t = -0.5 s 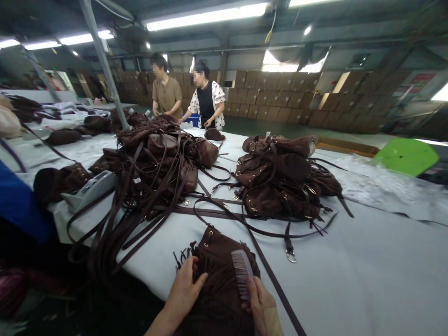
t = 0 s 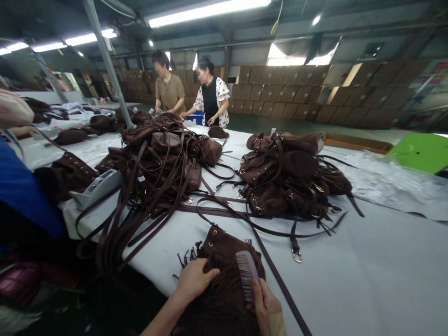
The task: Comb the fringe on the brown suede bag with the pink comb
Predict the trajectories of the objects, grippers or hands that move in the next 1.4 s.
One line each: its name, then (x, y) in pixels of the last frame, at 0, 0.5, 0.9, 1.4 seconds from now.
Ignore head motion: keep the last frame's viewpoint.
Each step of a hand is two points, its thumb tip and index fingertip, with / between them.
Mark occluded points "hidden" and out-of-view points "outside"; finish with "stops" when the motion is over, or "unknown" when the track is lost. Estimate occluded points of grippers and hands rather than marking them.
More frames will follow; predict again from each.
pink comb: (249, 283) (252, 282) (253, 282) (252, 270)
left hand: (215, 267)/(209, 268) (208, 256)/(206, 260) (217, 265)/(211, 272) (210, 252)/(205, 262)
right hand: (252, 279)/(250, 291) (255, 276)/(250, 287) (255, 277)/(250, 287) (253, 258)/(246, 261)

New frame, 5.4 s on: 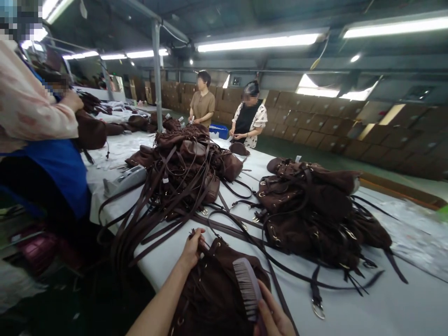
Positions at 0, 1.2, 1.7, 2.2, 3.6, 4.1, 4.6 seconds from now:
pink comb: (252, 294) (260, 292) (244, 314) (269, 303) hidden (233, 294) (240, 292)
brown suede fringed bag: (221, 294) hidden (230, 299) (229, 304) (211, 293) (210, 300) (212, 293)
right hand: (259, 292)/(258, 281) (267, 293)/(261, 285) (251, 309)/(248, 320) (277, 303)/(268, 299) unknown

